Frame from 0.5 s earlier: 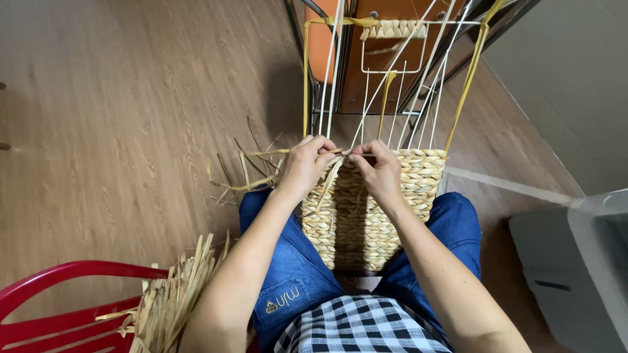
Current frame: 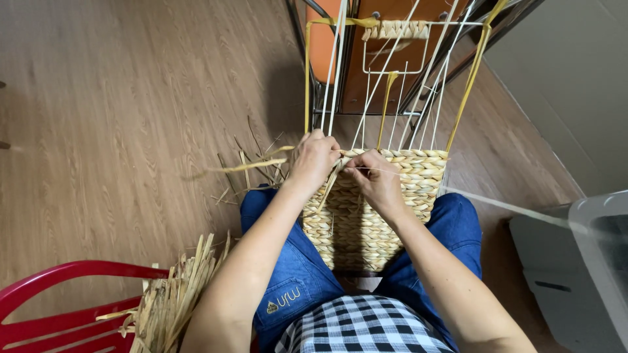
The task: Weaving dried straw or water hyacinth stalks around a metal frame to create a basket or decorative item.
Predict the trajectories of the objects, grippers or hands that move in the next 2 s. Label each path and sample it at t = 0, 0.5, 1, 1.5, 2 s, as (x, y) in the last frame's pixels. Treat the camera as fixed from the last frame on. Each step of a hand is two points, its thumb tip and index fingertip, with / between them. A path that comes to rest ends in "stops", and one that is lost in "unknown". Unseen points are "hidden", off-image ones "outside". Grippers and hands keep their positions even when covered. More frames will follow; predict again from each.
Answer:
dried water hyacinth stalk: (260, 164) (259, 186) (244, 179) hidden hidden
dried water hyacinth stalk: (331, 180) (334, 162) (322, 171) (313, 175) (323, 184)
left hand: (338, 154)/(335, 152) (327, 167)/(323, 157) (321, 144)/(314, 139) (323, 141)/(324, 136) (332, 163)/(326, 155)
right hand: (348, 166)/(355, 164) (343, 137)/(348, 137) (332, 154)/(332, 147) (338, 169)/(330, 156) (345, 147)/(347, 133)

